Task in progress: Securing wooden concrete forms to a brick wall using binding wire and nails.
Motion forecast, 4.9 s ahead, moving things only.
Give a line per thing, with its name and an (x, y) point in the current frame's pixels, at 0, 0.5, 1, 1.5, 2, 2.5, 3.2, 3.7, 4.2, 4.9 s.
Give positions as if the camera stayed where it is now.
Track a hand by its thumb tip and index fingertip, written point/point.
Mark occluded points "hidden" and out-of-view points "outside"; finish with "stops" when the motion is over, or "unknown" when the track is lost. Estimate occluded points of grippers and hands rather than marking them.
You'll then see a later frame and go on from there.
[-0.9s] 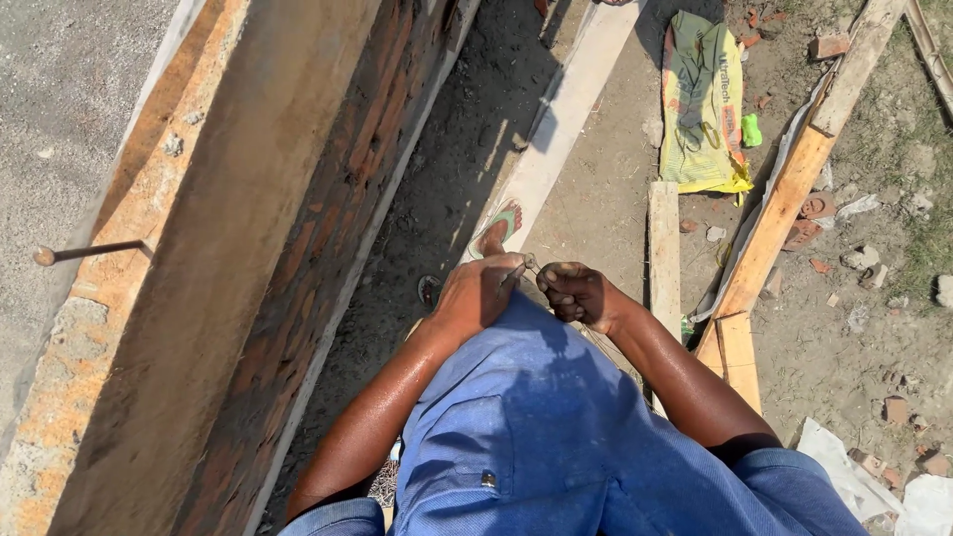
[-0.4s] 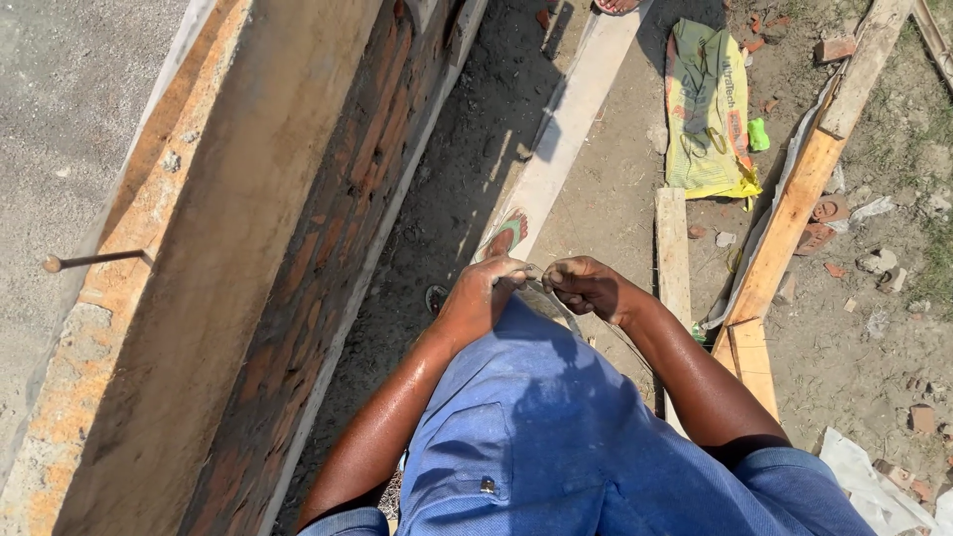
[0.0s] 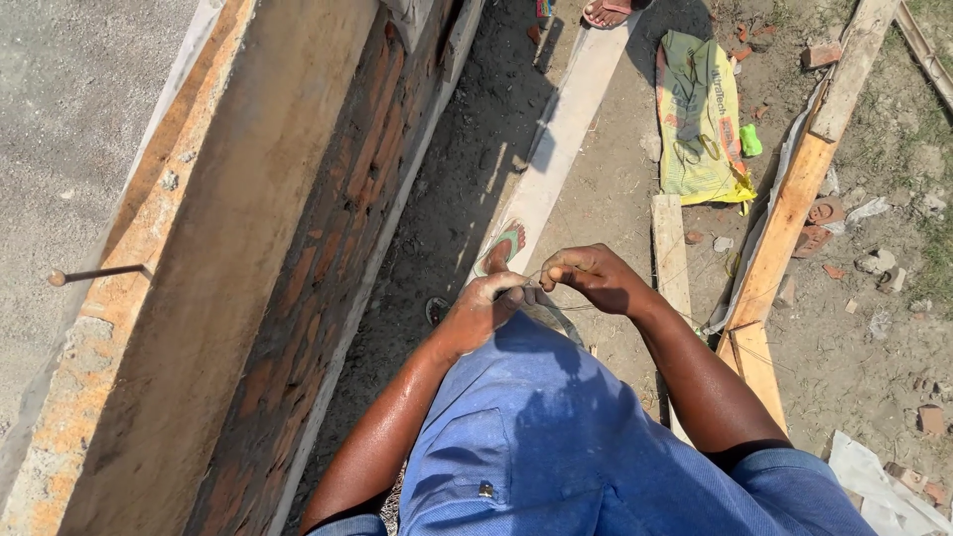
thin metal binding wire: (539, 289) (518, 296) (529, 298) (525, 282) (535, 294) (564, 259) (523, 300) (549, 306) (531, 303) (535, 296)
left hand: (522, 300)/(531, 291) (508, 278)/(518, 263) (508, 303)/(522, 290) (508, 290)/(523, 283) (506, 292)/(520, 281) (500, 287)/(504, 255) (521, 296)/(523, 268) (555, 315)/(548, 268) (525, 315)/(532, 302) (537, 303)/(543, 293)
right hand: (551, 274)/(548, 283) (544, 314)/(527, 299) (538, 313)/(524, 310) (528, 293)/(511, 259) (519, 318)/(543, 309) (554, 275)/(545, 294) (530, 313)/(521, 299) (542, 318)/(547, 317) (538, 307)/(549, 318) (533, 326)/(531, 346)

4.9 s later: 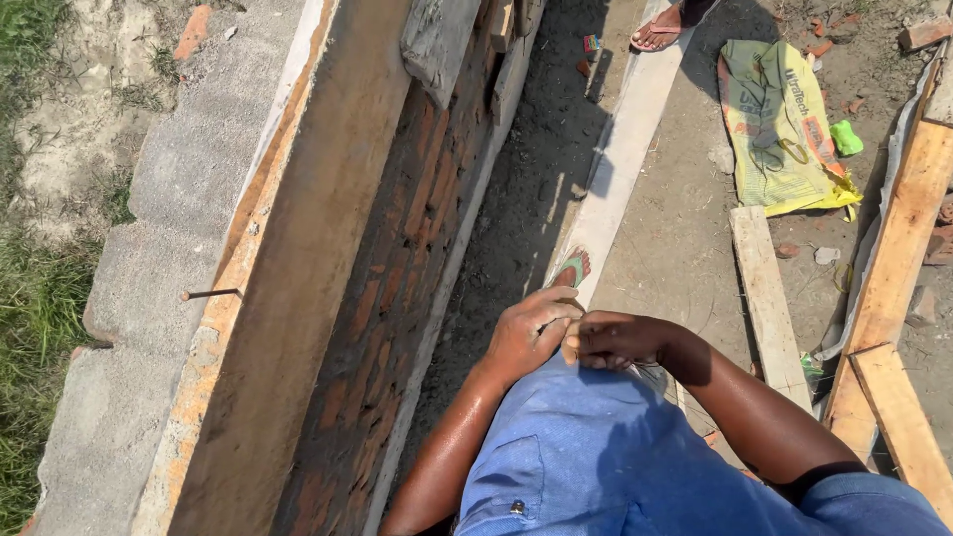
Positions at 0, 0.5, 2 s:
thin metal binding wire: (569, 316) (564, 340) (571, 304)
left hand: (570, 322)/(575, 312) (570, 342)/(569, 333) (556, 326)/(567, 318)
right hand: (570, 346)/(572, 365) (569, 342)/(573, 360) (574, 285)/(571, 282)

